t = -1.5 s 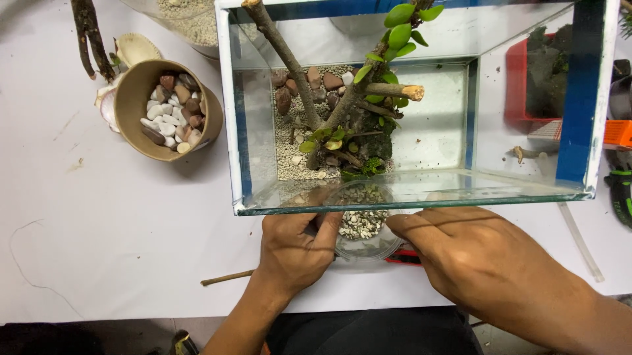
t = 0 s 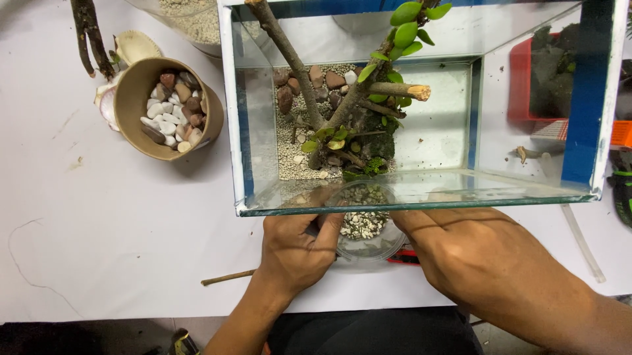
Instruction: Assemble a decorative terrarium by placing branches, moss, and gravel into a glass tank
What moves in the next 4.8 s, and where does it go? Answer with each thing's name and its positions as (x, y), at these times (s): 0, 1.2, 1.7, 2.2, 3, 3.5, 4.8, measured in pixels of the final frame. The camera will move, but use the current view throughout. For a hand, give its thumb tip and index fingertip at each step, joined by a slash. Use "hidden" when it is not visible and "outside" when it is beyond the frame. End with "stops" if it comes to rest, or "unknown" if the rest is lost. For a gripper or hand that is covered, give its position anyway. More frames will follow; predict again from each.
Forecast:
right hand: (436, 237)/(391, 211) (426, 239)/(398, 221) (427, 250)/(396, 224) (432, 244)/(392, 216) (417, 250)/(384, 212) (410, 251)/(379, 216) (397, 251)/(374, 226)

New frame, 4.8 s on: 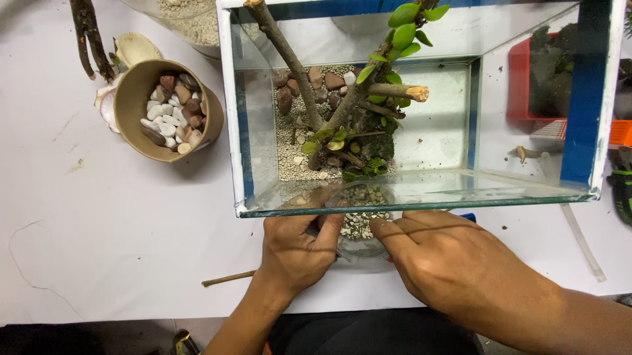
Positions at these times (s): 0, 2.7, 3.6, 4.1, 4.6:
metal tweezers: hidden (410, 272) (397, 254) (391, 245) (319, 163)
small white pebble: hidden hidden hidden (357, 241) (285, 153)
left hand: (337, 208)/(338, 185) (337, 206)/(333, 216) (337, 205)/(331, 222) (336, 209)/(340, 197) (338, 205)/(329, 222)
right hand: (396, 252)/(373, 226) (447, 294)/(432, 274) (414, 251)/(385, 229) (431, 266)/(403, 247) (406, 191)/(394, 180)

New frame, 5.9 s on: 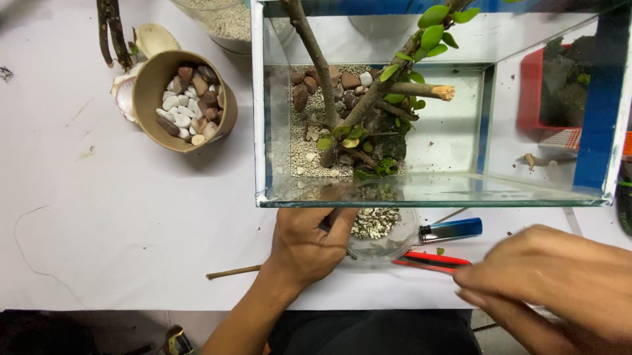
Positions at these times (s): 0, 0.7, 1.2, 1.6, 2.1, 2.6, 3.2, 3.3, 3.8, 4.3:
metal tweezers: hidden (397, 238) (391, 237) (387, 238) hidden hidden (384, 237) stops
left hand: (353, 202)/(343, 220) (353, 202)/(334, 230) (353, 202)/(336, 228) (353, 202)/(338, 225) (351, 202)/(340, 223) (351, 204)/(357, 182) (351, 206)/(355, 196) (351, 205)/(355, 191) (351, 204)/(356, 187) (350, 203)/(357, 185)
right hand: (449, 280)/(438, 262) (411, 261)/(405, 235) (403, 259)/(398, 239) (398, 258)/(396, 243) (422, 265)/(413, 269) (424, 255)/(411, 256) (411, 252)/(411, 257) (408, 252)/(410, 256) (413, 247)/(410, 250) (406, 253)/(402, 243)

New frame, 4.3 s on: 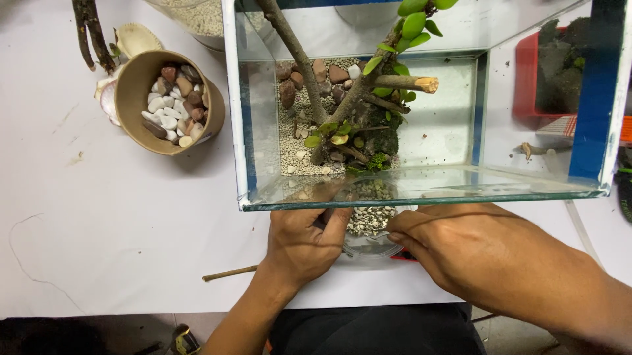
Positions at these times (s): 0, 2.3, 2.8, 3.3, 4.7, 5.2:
metal tweezers: (379, 234) (318, 162) (297, 150) (405, 253) hidden hidden
left hand: (344, 200)/(350, 181) (342, 199)/(343, 199) (339, 198)/(335, 209) (345, 199)/(336, 216) (346, 199)/(348, 194) (345, 199)/(332, 221)
right hand: (402, 248)/(398, 239) (386, 174)/(375, 157) (334, 167)/(317, 147) (452, 280)/(429, 252) (414, 242)/(387, 223) unknown

